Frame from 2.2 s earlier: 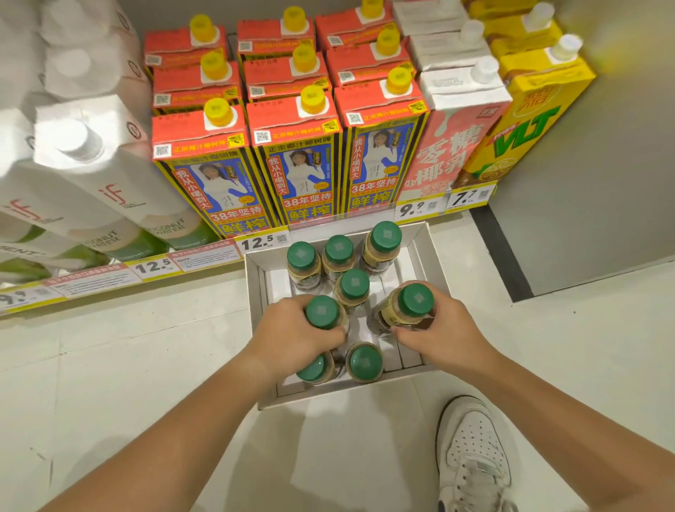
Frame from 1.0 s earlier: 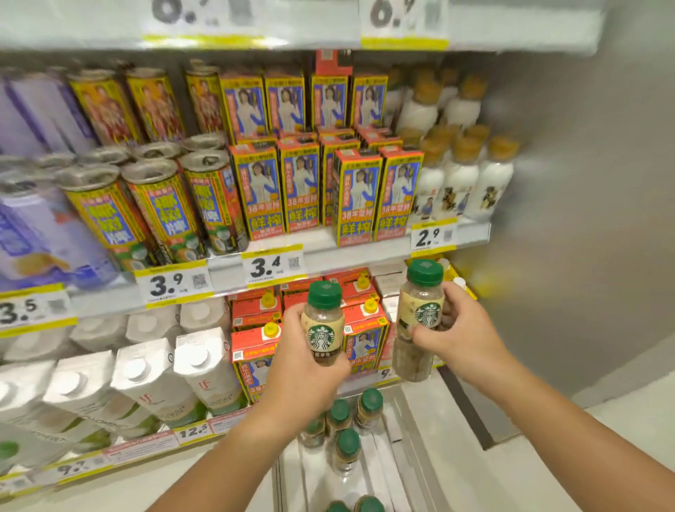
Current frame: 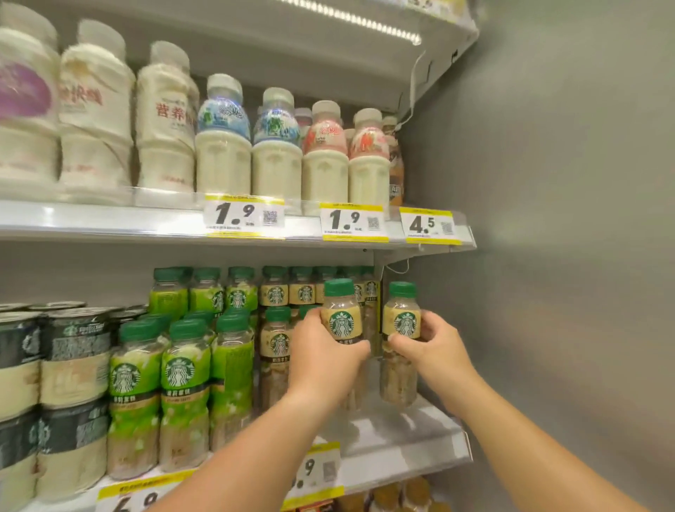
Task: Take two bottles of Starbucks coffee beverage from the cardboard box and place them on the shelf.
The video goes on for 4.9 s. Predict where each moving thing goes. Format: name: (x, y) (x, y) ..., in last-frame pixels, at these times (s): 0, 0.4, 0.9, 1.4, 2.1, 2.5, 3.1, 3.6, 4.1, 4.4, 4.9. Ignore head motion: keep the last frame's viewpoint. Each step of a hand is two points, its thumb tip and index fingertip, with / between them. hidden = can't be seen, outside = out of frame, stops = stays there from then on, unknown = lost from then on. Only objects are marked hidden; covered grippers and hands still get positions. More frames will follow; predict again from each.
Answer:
Starbucks coffee bottle with green cap: (342, 340) (347, 365) (345, 367) (341, 355) stops
Starbucks coffee bottle with green cap: (401, 344) (393, 366) (383, 364) (369, 354) stops
left hand: (368, 343)/(352, 324) (370, 368)/(350, 345) (359, 406)/(333, 421) (343, 395)/(327, 386) (356, 396)/(332, 395) outside outside outside outside outside outside
right hand: (390, 341)/(394, 322) (384, 363)/(388, 344) (381, 398)/(385, 381) (367, 385)/(371, 375) (380, 390)/(391, 354) outside/(396, 458) outside outside outside outside outside

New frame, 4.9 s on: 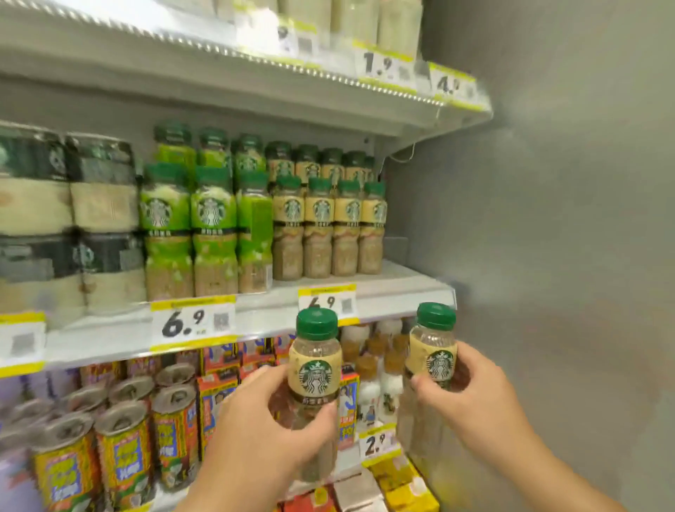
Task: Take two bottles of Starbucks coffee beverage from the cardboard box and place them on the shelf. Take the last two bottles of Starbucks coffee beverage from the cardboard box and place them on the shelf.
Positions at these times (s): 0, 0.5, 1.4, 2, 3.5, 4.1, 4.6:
Starbucks coffee bottle with green cap: (314, 393) (356, 195) (319, 230) (302, 227) hidden hidden hidden
Starbucks coffee bottle with green cap: (428, 377) (447, 206) (419, 232) (402, 229) hidden hidden hidden
left hand: (333, 420)/(323, 389) (372, 197)/(360, 194) (331, 227)/(314, 232) (317, 246)/(281, 235) (303, 381)/(291, 328) outside outside
right hand: (416, 385)/(419, 371) (432, 208)/(437, 202) (404, 247)/(412, 230) (392, 242)/(401, 232) unknown

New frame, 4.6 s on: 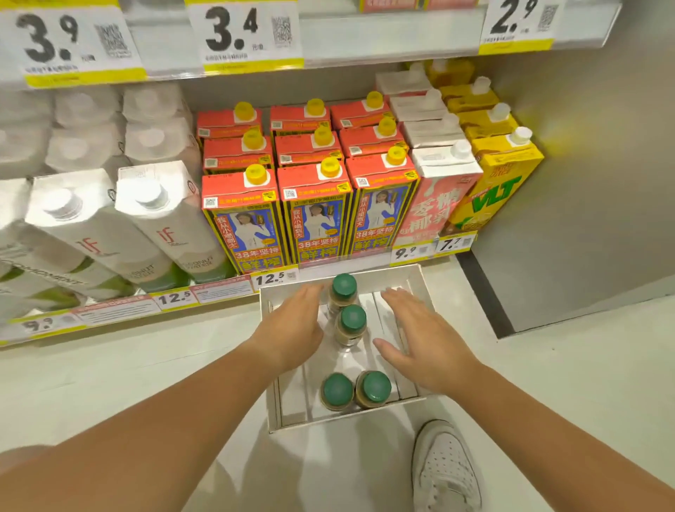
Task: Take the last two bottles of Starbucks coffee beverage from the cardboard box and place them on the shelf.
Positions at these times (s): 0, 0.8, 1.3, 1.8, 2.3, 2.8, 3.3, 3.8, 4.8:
Starbucks coffee bottle with green cap: (343, 295) (344, 299) (383, 158) hidden hidden hidden hidden hidden hidden
Starbucks coffee bottle with green cap: (350, 327) (382, 317) (506, 129) hidden hidden hidden hidden hidden hidden
left hand: (319, 322)/(325, 284) (363, 306)/(350, 298) (409, 184)/(388, 172) unknown
right hand: (375, 340)/(382, 289) (371, 332)/(380, 311) (468, 153)/(486, 117) unknown

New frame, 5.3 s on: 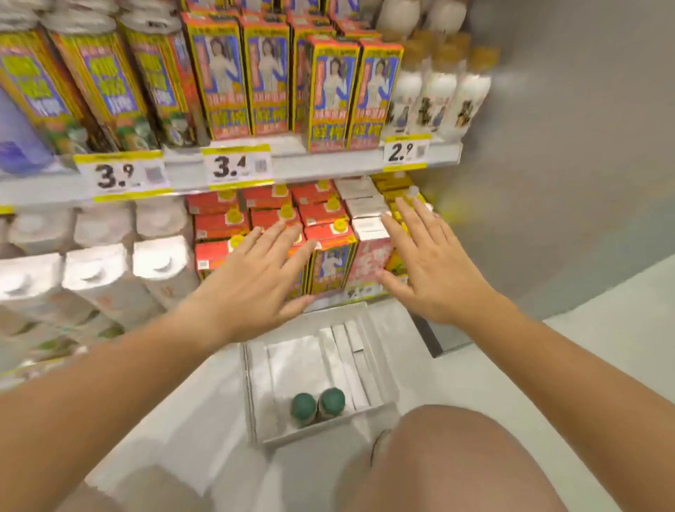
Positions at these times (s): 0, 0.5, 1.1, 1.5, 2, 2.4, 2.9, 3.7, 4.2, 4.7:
Starbucks coffee bottle with green cap: (304, 409) (304, 409) (294, 388) (298, 358) (364, 89) outside outside outside outside outside
Starbucks coffee bottle with green cap: (330, 403) (330, 403) (319, 390) (330, 355) (454, 130) outside outside outside outside outside
left hand: (313, 295)/(302, 245) (272, 428)/(282, 381) (303, 408)/(295, 378) (309, 374)/(301, 348) (382, 140)/(376, 94) outside outside outside outside outside
right hand: (377, 269)/(386, 216) (346, 386)/(339, 353) (321, 406)/(311, 383) (321, 374)/(327, 348) (438, 160)/(446, 114) outside outside outside outside outside

